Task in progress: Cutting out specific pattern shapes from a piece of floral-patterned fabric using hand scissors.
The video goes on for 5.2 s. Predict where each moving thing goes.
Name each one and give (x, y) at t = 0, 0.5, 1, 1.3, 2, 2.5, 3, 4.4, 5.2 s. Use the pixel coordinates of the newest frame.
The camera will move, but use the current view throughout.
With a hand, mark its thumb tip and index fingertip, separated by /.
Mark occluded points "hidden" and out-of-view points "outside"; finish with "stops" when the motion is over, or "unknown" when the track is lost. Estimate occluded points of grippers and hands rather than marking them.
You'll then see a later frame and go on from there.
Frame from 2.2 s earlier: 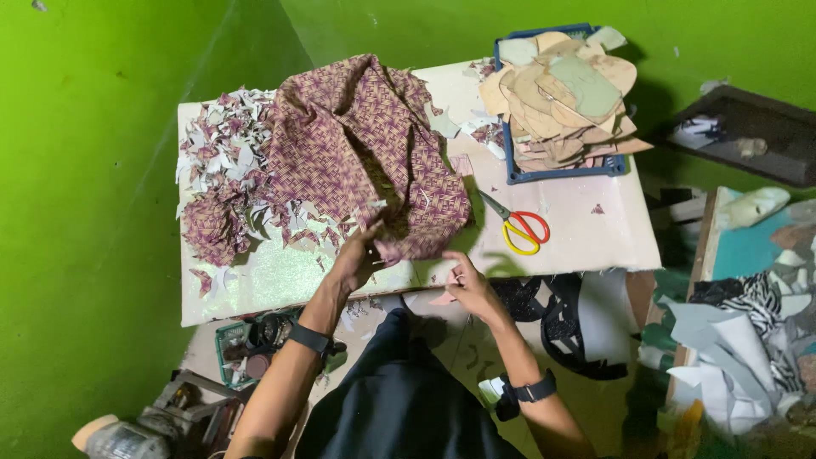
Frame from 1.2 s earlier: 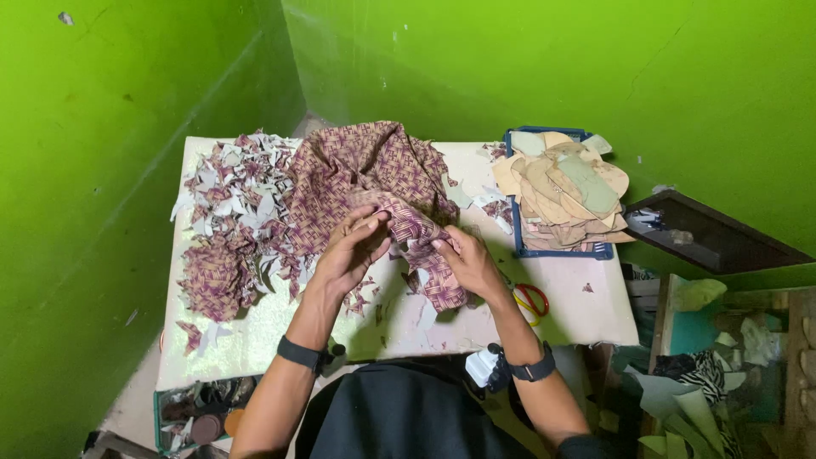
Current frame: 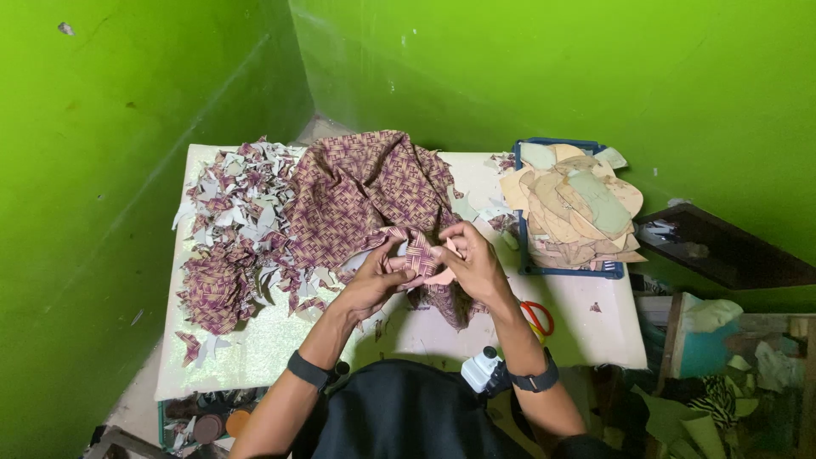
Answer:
pink pattern template: (442, 270) (421, 258) (422, 251) (423, 257) (422, 264) (416, 265) (403, 253) (407, 257) (402, 247)
left hand: (411, 274)/(411, 237) (410, 290)/(397, 238) (411, 276)/(411, 242) (409, 279)/(414, 238) (410, 276)/(412, 247) (410, 264)/(408, 246) (397, 256)/(404, 255) (405, 258)/(406, 248) (398, 246)/(394, 246)
right hand: (436, 251)/(441, 237) (444, 244)/(445, 238) (432, 265)/(428, 244) (431, 268)/(424, 237) (433, 272)/(428, 243) (423, 273)/(423, 241) (413, 279)/(406, 261) (427, 275)/(416, 267) (434, 272)/(435, 252)

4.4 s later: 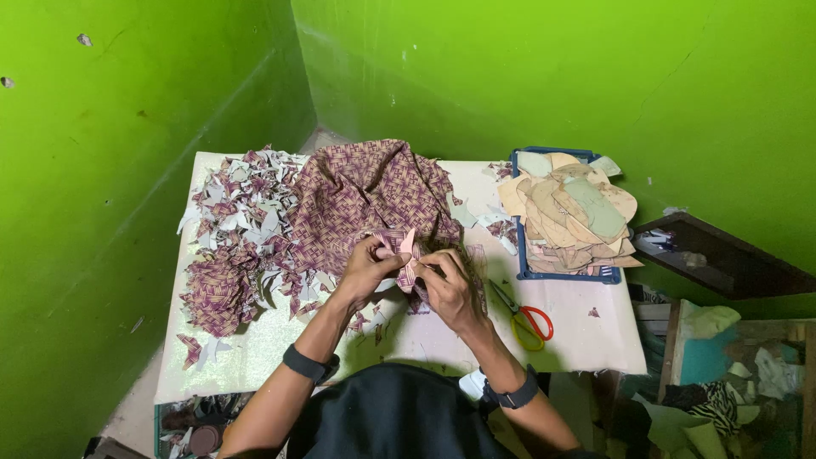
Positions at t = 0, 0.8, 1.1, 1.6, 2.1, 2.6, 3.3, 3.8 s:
purple floral fabric: (379, 217) (382, 216) (381, 214) (383, 214) (382, 215) (397, 210) (414, 208) (420, 214)
pink pattern template: (407, 255) (402, 246) (400, 245) (400, 244) (397, 245) (399, 256) (388, 265) (399, 280)
red and yellow handled scissors: (524, 317) (524, 317) (524, 317) (524, 317) (524, 317) (524, 317) (515, 298) (511, 299)
left hand: (405, 257)/(406, 248) (399, 246)/(394, 246) (397, 246)/(393, 246) (390, 242)/(393, 236) (396, 255)/(397, 243) (395, 265)/(392, 261) (384, 274)/(376, 257) (399, 286)/(392, 261)
right hand: (426, 272)/(416, 263) (433, 270)/(434, 250) (414, 275)/(430, 242) (427, 274)/(408, 253) (427, 278)/(403, 258) (450, 296)/(453, 274) (521, 316)/(525, 308) (516, 319)/(524, 303)

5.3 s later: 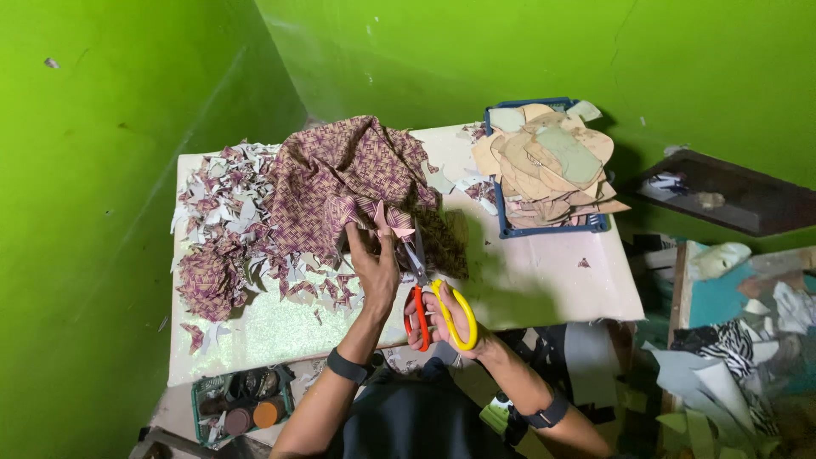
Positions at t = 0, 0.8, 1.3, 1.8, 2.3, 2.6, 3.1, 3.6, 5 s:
purple floral fabric: (361, 194) (352, 195) (350, 198) (351, 199) (351, 198) (348, 198) (343, 204) (341, 209) (362, 191)
pink pattern template: (388, 226) (378, 229) (372, 231) (373, 231) (376, 235) (377, 237) (368, 237) (367, 244) (393, 232)
red and yellow handled scissors: (428, 288) (407, 290) (408, 294) (406, 298) (406, 295) (408, 298) (407, 308) (412, 319) (461, 282)
left hand: (387, 230)/(351, 220) (377, 238)/(336, 222) (370, 240)/(328, 226) (373, 239)/(331, 222) (375, 246)/(335, 226) (376, 246)/(337, 227) (368, 245)/(335, 219) (364, 249)/(331, 211) (393, 239)/(356, 199)
right hand: (444, 282)/(410, 312) (423, 291)/(393, 311) (422, 301)/(402, 314) (417, 303)/(396, 317) (419, 300)/(398, 316) (425, 304)/(402, 322) (414, 314)/(408, 334) (425, 323)/(414, 341) (480, 290)/(460, 305)

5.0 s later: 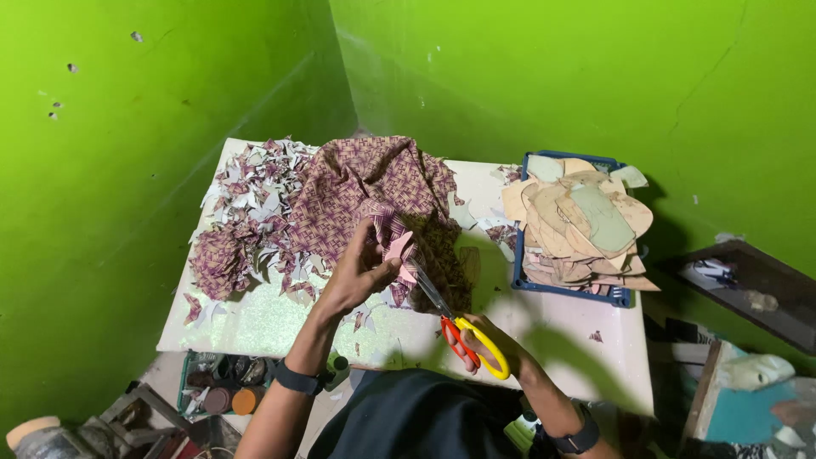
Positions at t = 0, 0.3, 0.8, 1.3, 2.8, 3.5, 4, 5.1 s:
pink pattern template: (400, 255) (398, 255) (406, 246) (405, 233) (407, 221) (392, 234) (413, 262) (398, 238)
red and yellow handled scissors: (454, 321) (454, 315) (452, 297) (451, 288) (432, 271) (475, 293) (448, 222) (464, 278)
left hand: (398, 262)/(372, 215) (398, 261)/(371, 218) (406, 255)/(366, 209) (405, 240)/(378, 202) (408, 233)/(358, 214) (391, 237)/(385, 220) (411, 268)/(403, 250) (391, 232)/(390, 231)
right hand: (471, 334)/(451, 343) (469, 328)/(459, 340) (469, 307)/(456, 322) (456, 299)/(459, 309) (434, 280)/(427, 284) (466, 302)/(466, 300) (422, 246)/(437, 238) (461, 287)/(470, 300)

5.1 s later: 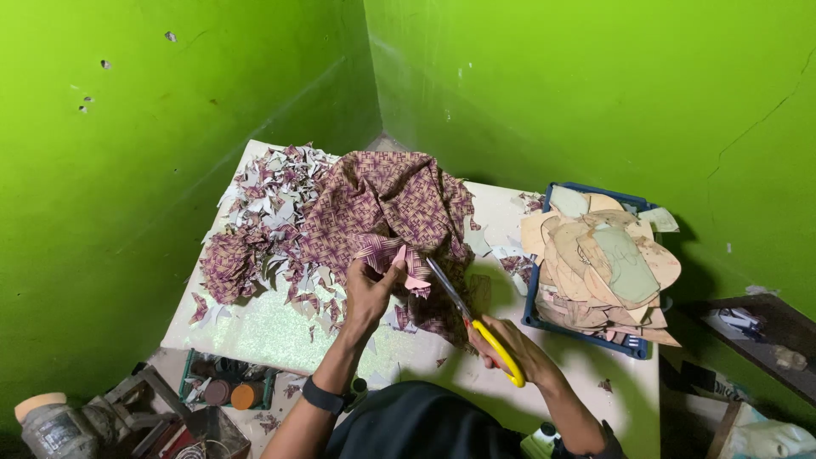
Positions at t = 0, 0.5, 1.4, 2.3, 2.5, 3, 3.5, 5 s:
pink pattern template: (407, 272) (404, 273) (411, 278) (414, 270) (415, 271) (415, 269) (421, 269) (409, 292)
red and yellow handled scissors: (473, 321) (463, 326) (454, 319) (435, 305) (432, 305) (431, 306) (433, 303) (450, 311)
left hand: (400, 265)/(399, 263) (400, 268)/(394, 261) (403, 272)/(401, 271) (405, 265)/(394, 276) (406, 266)/(396, 269) (406, 263)/(393, 267) (411, 262)/(397, 272) (404, 284)/(392, 269)
right hand: (469, 333)/(477, 345) (457, 340)/(477, 345) (446, 334)/(456, 327) (425, 313)/(434, 316) (424, 312)/(425, 304) (423, 309)/(427, 325) (433, 305)/(426, 323) (465, 309)/(448, 333)

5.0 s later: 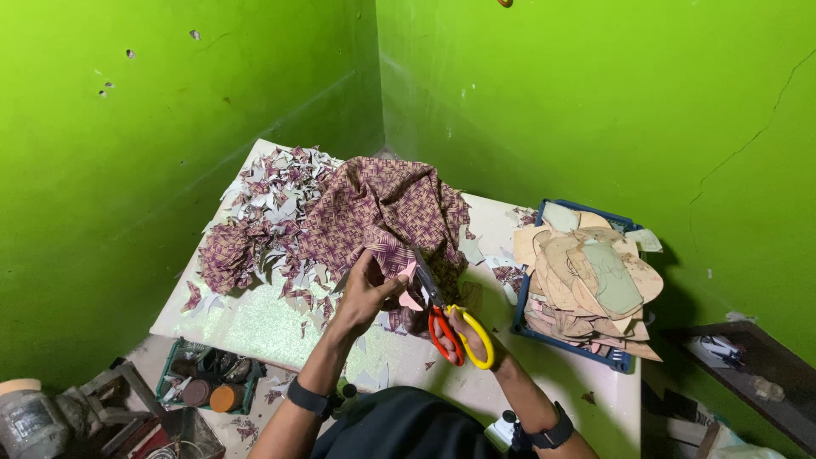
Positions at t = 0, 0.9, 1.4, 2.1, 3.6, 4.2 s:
purple floral fabric: (388, 229) (393, 230) (391, 232) (394, 231) (392, 233) (394, 252)
pink pattern template: (407, 287) (393, 304) (399, 314) (401, 320) (400, 312) hidden
red and yellow handled scissors: (444, 310) (465, 331) (469, 338) (469, 338) (455, 326) (479, 308)
left hand: (403, 278)/(392, 264) (395, 307)/(398, 279) (395, 322)/(416, 290) (397, 321)/(426, 294) (411, 314)/(426, 303) (336, 306)/(347, 280)
right hand: (458, 308)/(440, 332) (477, 336)/(475, 351) (468, 348)/(478, 354) (465, 338)/(475, 352) (489, 341)/(456, 341) (478, 321)/(475, 330)

